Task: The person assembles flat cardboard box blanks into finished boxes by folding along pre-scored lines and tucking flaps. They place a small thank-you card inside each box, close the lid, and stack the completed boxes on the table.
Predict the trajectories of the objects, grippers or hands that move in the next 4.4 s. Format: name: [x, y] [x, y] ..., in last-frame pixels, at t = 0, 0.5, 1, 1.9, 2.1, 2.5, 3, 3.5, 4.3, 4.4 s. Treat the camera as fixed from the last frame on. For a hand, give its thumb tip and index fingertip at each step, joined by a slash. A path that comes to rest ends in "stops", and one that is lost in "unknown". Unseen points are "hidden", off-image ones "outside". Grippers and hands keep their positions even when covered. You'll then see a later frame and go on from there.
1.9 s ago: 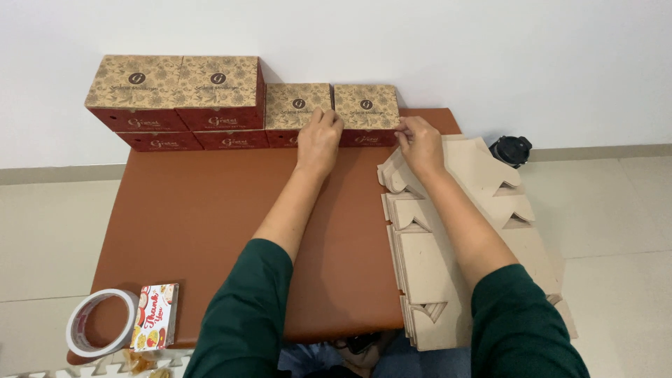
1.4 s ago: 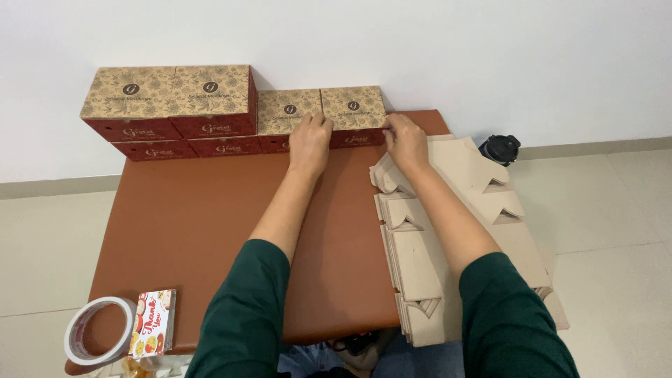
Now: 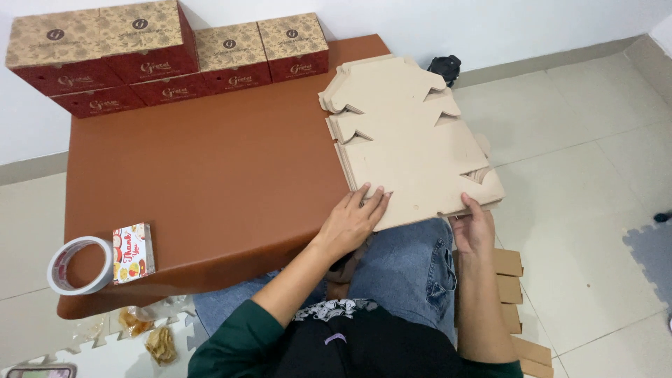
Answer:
stack of flat cardboard blanks: [407, 142] [421, 166] [412, 149] [408, 148] [408, 147] [411, 154] [410, 157] [411, 152] [406, 155] [408, 158]
left hand: [374, 216]/[387, 198] [391, 242]/[405, 226] [388, 228]/[405, 208] [396, 214]/[407, 197] [397, 211]/[407, 194] [389, 206]/[407, 199] [366, 243]/[359, 221] [388, 225]/[381, 206] [382, 236]/[370, 222] [384, 241]/[372, 226]
right hand: [465, 194]/[466, 187] [484, 215]/[473, 209] [472, 190]/[473, 186] [499, 173]/[480, 158] [497, 178]/[481, 166] [491, 190]/[478, 182] [492, 199]/[487, 186] [490, 190]/[501, 163] [480, 196]/[476, 185] [481, 201]/[477, 189]

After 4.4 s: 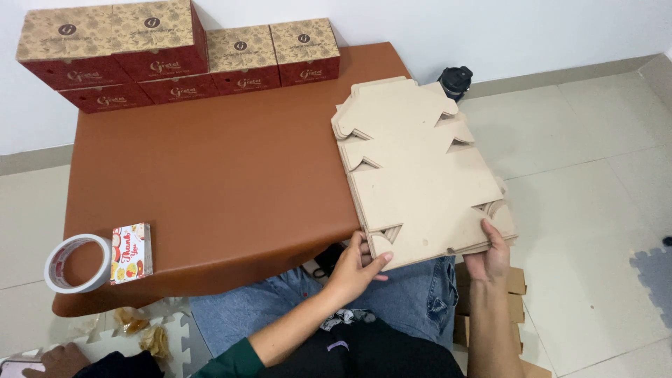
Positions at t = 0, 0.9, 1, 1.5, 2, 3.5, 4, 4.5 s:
stack of flat cardboard blanks: [418, 171] [415, 163] [417, 163] [416, 165] [431, 164] [432, 159] stops
single red and tan box blank: hidden hidden hidden hidden hidden [430, 172] [430, 167] [316, 185]
left hand: [390, 257]/[378, 240] [394, 240]/[390, 233] [392, 242]/[389, 233] [386, 238]/[387, 229] [398, 233]/[401, 225] [401, 213]/[381, 191] [375, 193]/[375, 189] [270, 217]/[266, 202]
right hand: [490, 219]/[486, 206] [480, 209]/[486, 205] [479, 212]/[485, 206] [486, 208]/[480, 199] [498, 211]/[499, 199] [497, 181]/[504, 177] [505, 183]/[514, 170] [387, 194]/[376, 188]

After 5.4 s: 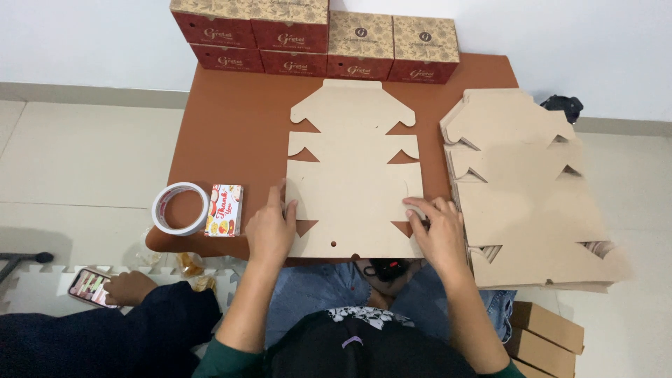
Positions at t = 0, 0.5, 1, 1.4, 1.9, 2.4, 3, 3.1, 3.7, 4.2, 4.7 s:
single red and tan box blank: [353, 171] [356, 169] [356, 156] [356, 153] [355, 151] [355, 152] [351, 183] [350, 185] [353, 168] stops
left hand: [294, 204]/[283, 186] [344, 276]/[347, 219] [328, 204]/[327, 186] [321, 204]/[322, 186] [301, 194]/[295, 164] [341, 244]/[328, 187] [282, 244]/[309, 232] [282, 236]/[303, 226] [303, 182]/[290, 172] [295, 184]/[284, 153] [297, 179]/[279, 149]
right hand: [410, 212]/[405, 204] [375, 277]/[373, 229] [389, 203]/[389, 196] [372, 230]/[383, 197] [298, 234]/[305, 192] [359, 229]/[383, 186] [417, 248]/[393, 234] [416, 244]/[403, 233] [407, 188]/[431, 157] [345, 187]/[363, 157] [291, 195]/[291, 159]

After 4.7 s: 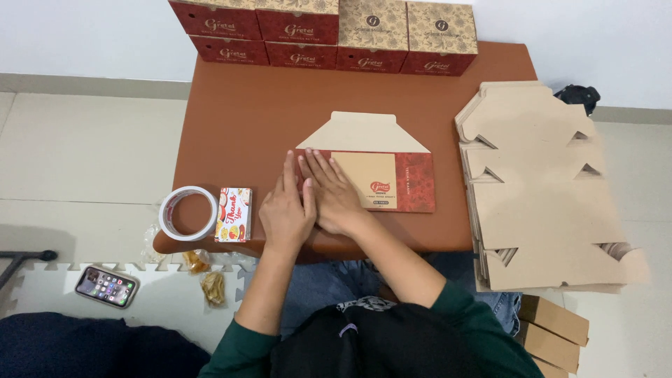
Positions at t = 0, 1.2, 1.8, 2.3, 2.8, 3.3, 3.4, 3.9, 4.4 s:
single red and tan box blank: [363, 168] [365, 186] [387, 183] [360, 192] stops
left hand: [308, 183]/[289, 153] [382, 193]/[337, 155] [362, 182]/[351, 154] [326, 195]/[313, 165] [349, 202]/[351, 176] [348, 204]/[339, 172] [347, 203]/[337, 171] [324, 204]/[324, 168] [354, 219]/[332, 167]
right hand: [302, 197]/[301, 160] [409, 211]/[419, 193] [447, 192]/[454, 181] [394, 198]/[393, 174] [363, 218]/[372, 186] [366, 158]/[382, 128] [366, 162]/[383, 133] [368, 253]/[397, 209] [403, 219]/[408, 179]

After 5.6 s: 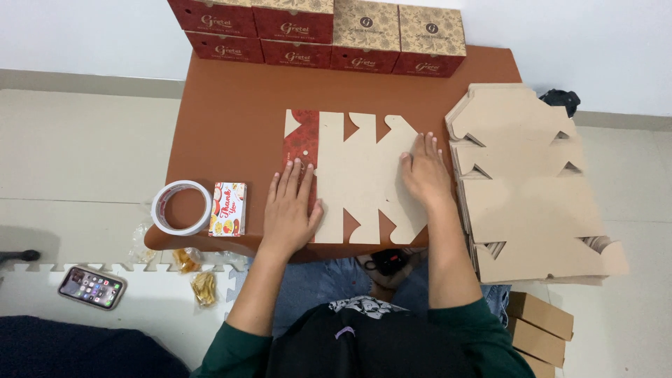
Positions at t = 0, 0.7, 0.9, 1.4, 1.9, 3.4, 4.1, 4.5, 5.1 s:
single red and tan box blank: [357, 176] [360, 176] [375, 171] [367, 159] [356, 171] [368, 162] [364, 157] [365, 155] [368, 153]
left hand: [320, 202]/[312, 167] [305, 193]/[301, 170] [302, 194]/[296, 168] [289, 192]/[286, 172] [362, 259]/[368, 245] [370, 247]/[382, 220] [299, 241]/[308, 224] [346, 238]/[348, 228] [353, 223]/[303, 187]
right hand: [406, 156]/[421, 138] [450, 201]/[442, 187] [478, 183]/[471, 168] [483, 161]/[476, 149] [434, 93]/[411, 85] [378, 256]/[386, 225] [376, 245]/[376, 215] [375, 243]/[375, 213] [394, 228]/[431, 195]

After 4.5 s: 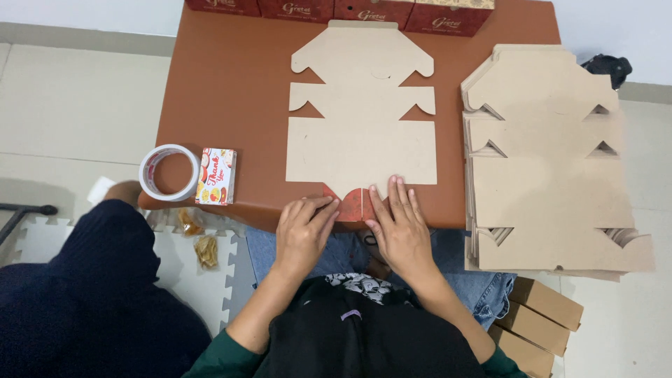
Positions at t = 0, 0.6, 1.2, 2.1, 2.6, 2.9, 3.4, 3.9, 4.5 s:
left hand: [336, 213]/[338, 203] [344, 198]/[290, 157] [344, 197]/[324, 158] [353, 161]/[349, 130] [337, 137]/[320, 117] [338, 137]/[306, 103] [341, 138]/[303, 83] [333, 113]/[333, 86] [344, 101]/[305, 79]
right hand: [366, 221]/[369, 189] [388, 206]/[432, 172] [387, 206]/[423, 169] [387, 168]/[382, 140] [391, 139]/[407, 117] [392, 142]/[396, 114] [394, 119]/[388, 104] [392, 113]/[408, 89] [391, 114]/[396, 82]

